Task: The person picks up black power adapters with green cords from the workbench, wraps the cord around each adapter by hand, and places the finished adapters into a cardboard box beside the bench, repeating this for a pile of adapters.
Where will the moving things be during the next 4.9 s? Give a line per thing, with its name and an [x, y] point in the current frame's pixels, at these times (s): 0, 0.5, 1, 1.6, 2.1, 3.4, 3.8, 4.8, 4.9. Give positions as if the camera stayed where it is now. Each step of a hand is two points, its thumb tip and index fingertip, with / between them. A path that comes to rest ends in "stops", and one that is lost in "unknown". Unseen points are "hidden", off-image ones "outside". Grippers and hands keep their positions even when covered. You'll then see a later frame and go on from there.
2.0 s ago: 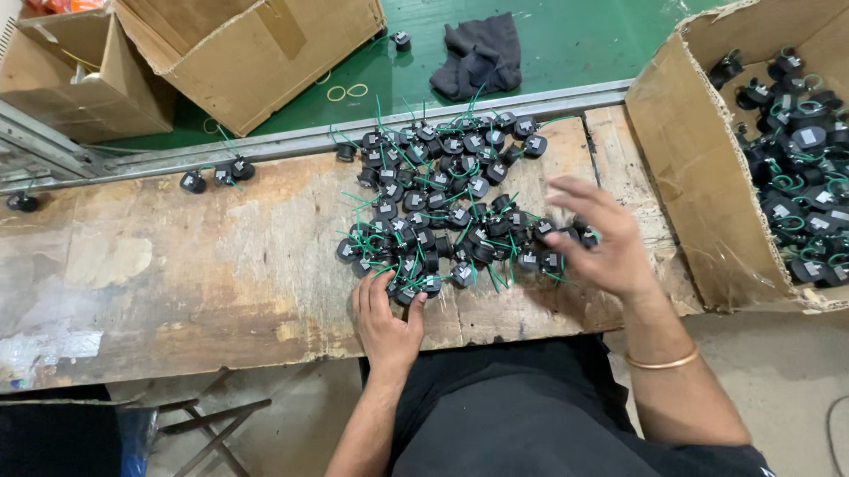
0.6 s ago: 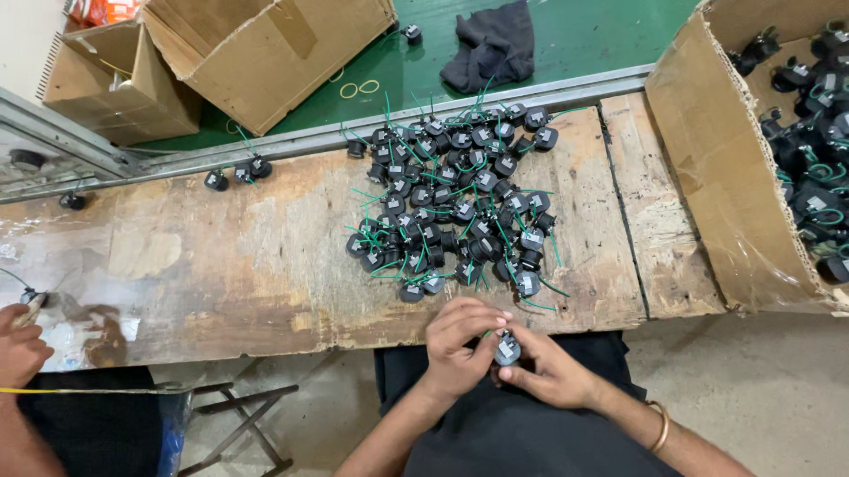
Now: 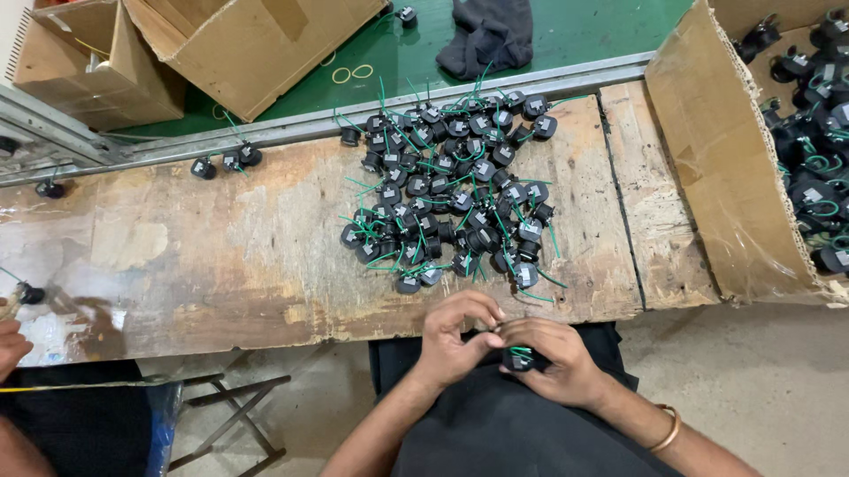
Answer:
black adapter with green cord: [464, 264] [464, 267] [494, 313] [508, 321] [529, 293] hidden hidden hidden hidden
black adapter with green cord: hidden hidden hidden [489, 238] hidden [538, 310] [525, 316] [555, 278] [555, 280]
black adapter with green cord: hidden hidden hidden hidden hidden [508, 230] [507, 301] [537, 266] [536, 267]
left hand: [505, 337]/[493, 325] [468, 295]/[477, 285] [478, 313]/[479, 300] [516, 235]/[486, 236] [494, 264]/[481, 259] [497, 227]/[511, 213] [511, 274]/[516, 266] [494, 199]/[489, 190] [479, 201]/[481, 189]
right hand: [507, 369]/[511, 341] [530, 344]/[522, 330] [486, 332]/[475, 300] [491, 331]/[487, 307] [504, 304]/[512, 275] [506, 317]/[511, 299] [494, 323]/[502, 272] [543, 277]/[522, 248] [539, 281]/[518, 248]

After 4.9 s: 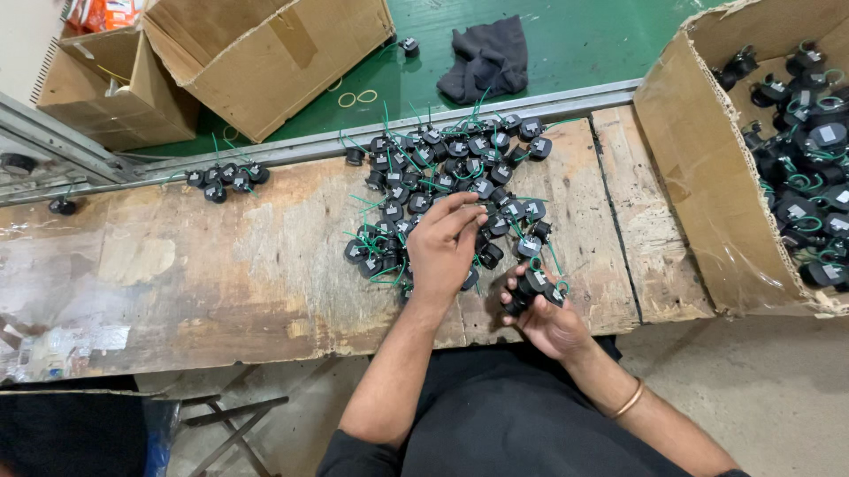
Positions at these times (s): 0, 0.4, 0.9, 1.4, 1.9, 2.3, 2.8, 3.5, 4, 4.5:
black adapter with green cord: [553, 294] [548, 297] [541, 317] hidden hidden hidden hidden hidden hidden hidden
black adapter with green cord: [535, 282] [531, 282] [526, 301] hidden hidden hidden hidden hidden hidden hidden
black adapter with green cord: [478, 228] [508, 305] [506, 312] hidden hidden hidden hidden hidden hidden hidden
black adapter with green cord: hidden hidden hidden hidden hidden [495, 334] [511, 326] [509, 308] hidden hidden
black adapter with green cord: hidden hidden hidden hidden hidden hidden hidden [484, 284] [500, 312] [502, 324]
left hand: [478, 217]/[481, 206] [503, 276]/[513, 266] [509, 303]/[484, 305] [448, 277]/[469, 249] [443, 265]/[448, 258] [485, 318]/[500, 305] [499, 322]/[482, 299] [483, 264]/[478, 252] [499, 316]/[482, 307] [478, 226]/[478, 218]
right hand: [538, 295]/[517, 264] [522, 301]/[513, 263] [496, 326]/[505, 292] [774, 291]/[800, 258] [746, 259]/[783, 232] [484, 351]/[480, 322] [493, 337]/[497, 313] [491, 328]/[493, 279] [483, 328]/[486, 298] [486, 330]/[482, 312]

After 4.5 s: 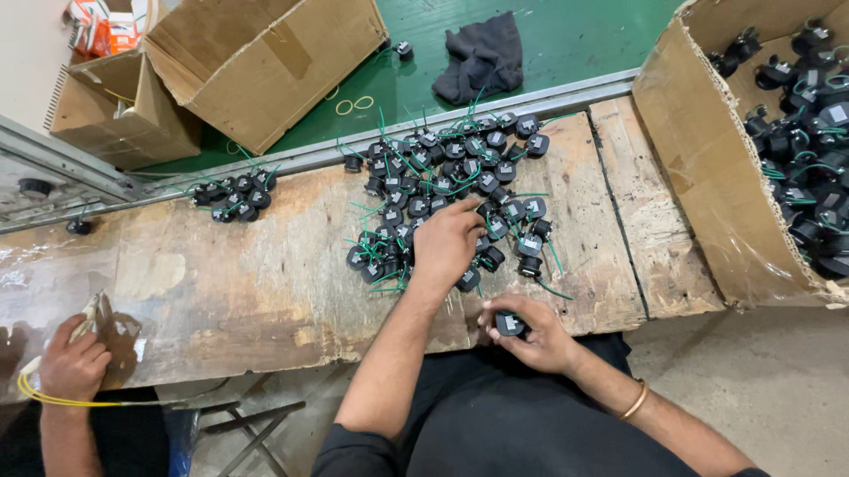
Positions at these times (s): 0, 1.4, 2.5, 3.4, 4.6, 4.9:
black adapter with green cord: hidden [516, 313] [538, 306] [547, 307] hidden hidden
black adapter with green cord: hidden hidden [478, 241] [517, 301] hidden hidden
left hand: [480, 226]/[480, 218] [517, 326]/[504, 309] [468, 236]/[480, 228] [505, 280]/[511, 270] [374, 297]/[358, 289] [372, 292]/[352, 282]
right hand: [493, 330]/[487, 312] [489, 329]/[495, 300] [508, 319]/[520, 302] [510, 315]/[507, 289] [793, 218]/[823, 194] [746, 218]/[768, 193]

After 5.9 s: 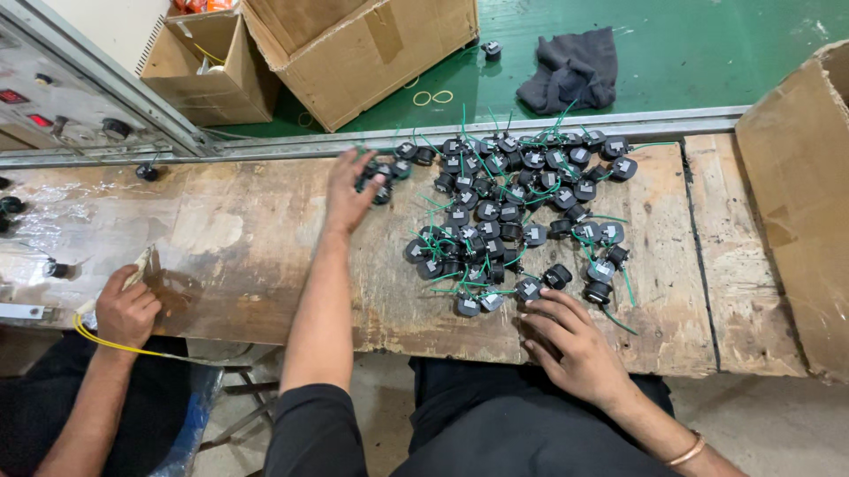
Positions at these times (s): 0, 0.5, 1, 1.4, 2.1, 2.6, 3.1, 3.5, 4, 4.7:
bunch of black adapters with green cords: [385, 172] [432, 183] [418, 191] [420, 187] [420, 187] [420, 187] hidden hidden hidden hidden
black adapter with green cord: hidden hidden hidden hidden hidden [549, 313] [722, 367] hidden hidden hidden
black adapter with green cord: hidden hidden hidden hidden hidden hidden [423, 272] [423, 270] [423, 266] [547, 333]
left hand: [393, 169]/[381, 135] [437, 206]/[426, 162] [399, 211]/[407, 194] [370, 224]/[371, 205] [460, 249]/[470, 239] [538, 321]/[538, 305] [430, 295]/[420, 284] [426, 263]/[405, 241] [426, 264]/[421, 258] [539, 316]/[549, 307]
right hand: [529, 346]/[523, 318] [535, 345]/[528, 318] [536, 344]/[532, 320] [539, 343]/[535, 318] [536, 343]/[535, 310] [549, 343]/[588, 293] [684, 349]/[708, 334] [748, 284]/[788, 255] [535, 340]/[523, 316] [531, 342]/[529, 327]

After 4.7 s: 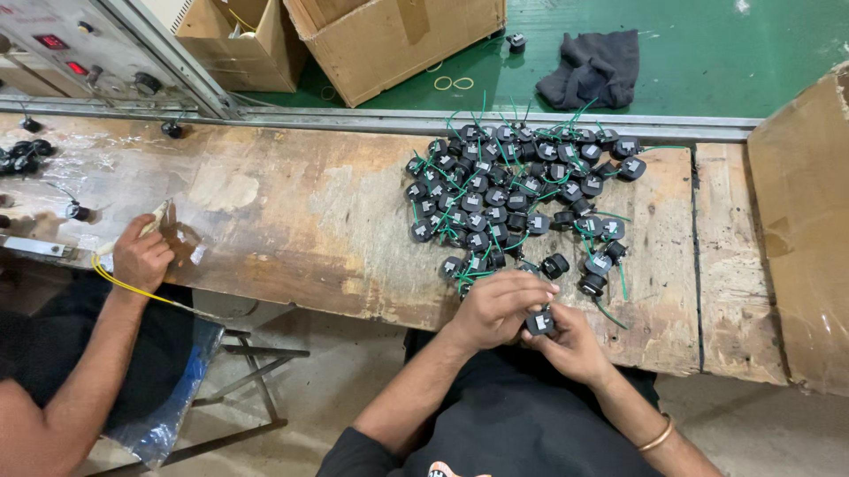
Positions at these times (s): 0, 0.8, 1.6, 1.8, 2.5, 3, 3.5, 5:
black adapter with green cord: [451, 268] [451, 268] [446, 267] [430, 278] [543, 345] [521, 351] [536, 335] hidden
black adapter with green cord: [465, 295] [465, 295] [465, 295] [465, 295] [465, 295] [465, 295] [464, 304] [532, 344]
left hand: [533, 304]/[544, 295] [422, 275]/[427, 265] [445, 283]/[439, 256] [444, 276]/[436, 263] [544, 329]/[549, 325] [528, 340]/[502, 336] [468, 318]/[463, 305] [496, 333]/[479, 331]
right hand: [523, 332]/[523, 317] [523, 335]/[526, 309] [523, 331]/[519, 304] [525, 329]/[520, 303] [525, 356]/[521, 328] [506, 359]/[515, 338] [522, 344]/[514, 318] [512, 361]/[521, 336]

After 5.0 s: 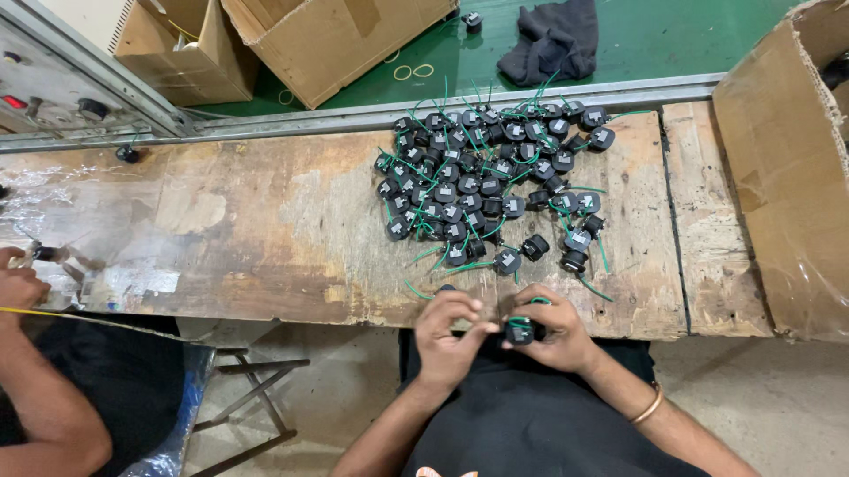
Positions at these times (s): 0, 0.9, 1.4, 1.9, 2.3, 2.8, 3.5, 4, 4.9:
black adapter with green cord: [519, 331] [541, 337] [542, 343] [557, 308] [564, 296] [560, 299] [568, 298] [576, 288] [559, 298]
black adapter with green cord: [447, 293] [516, 331] [520, 323] [525, 299] [535, 280] [530, 277] [543, 280] [560, 264] [556, 266]
black adapter with green cord: [455, 254] [455, 254] [455, 254] [455, 254] [438, 257] [515, 304] [522, 302] [532, 281] [520, 270]
black adapter with green cord: hidden hidden hidden hidden hidden hidden hidden [437, 267] [497, 296]
left hand: [488, 320]/[470, 321] [519, 304]/[522, 299] [514, 333]/[502, 324] [406, 268]/[397, 259] [431, 261]/[426, 252] [496, 289]/[500, 278] [426, 244]/[419, 238] [433, 268]/[434, 267] [481, 290]/[479, 288]
right hand: [507, 346]/[513, 319] [503, 348]/[507, 308] [512, 352]/[512, 317] [527, 319]/[513, 290] [545, 305]/[526, 269] [530, 307]/[520, 268] [539, 304]/[531, 274] [555, 291]/[545, 251] [520, 303]/[540, 253]

